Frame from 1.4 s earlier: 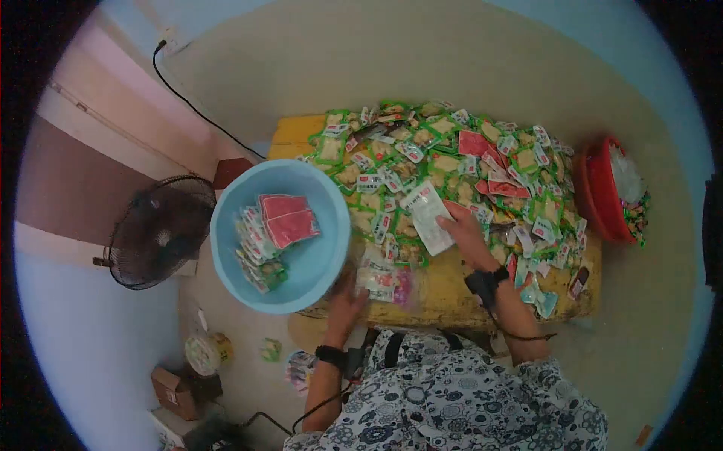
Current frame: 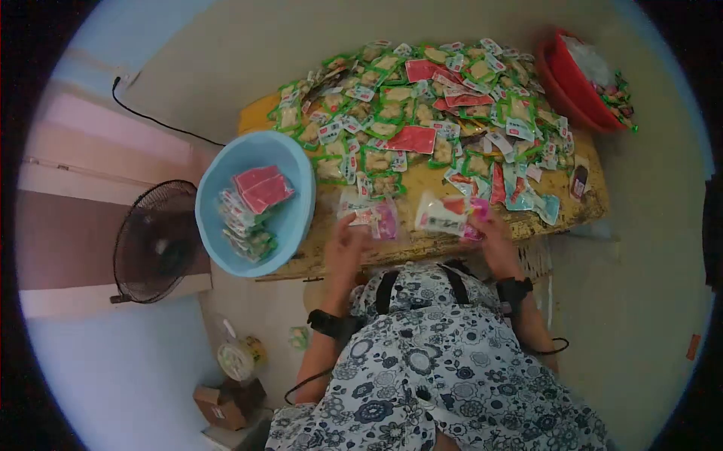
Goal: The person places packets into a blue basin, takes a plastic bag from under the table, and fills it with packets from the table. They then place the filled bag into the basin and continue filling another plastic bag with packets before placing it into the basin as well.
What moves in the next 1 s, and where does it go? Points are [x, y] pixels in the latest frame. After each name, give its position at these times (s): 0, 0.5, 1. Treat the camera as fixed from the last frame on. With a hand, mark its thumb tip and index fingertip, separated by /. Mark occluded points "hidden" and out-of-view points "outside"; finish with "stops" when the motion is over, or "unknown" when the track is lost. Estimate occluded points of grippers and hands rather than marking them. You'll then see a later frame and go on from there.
white and pink snack packet: [451, 216] [424, 220] [407, 219]
left hand: [369, 232]/[357, 214] [399, 217]/[385, 212] [411, 228]/[404, 226]
right hand: [475, 218]/[470, 206] [440, 220]/[436, 212] [419, 217]/[412, 211]

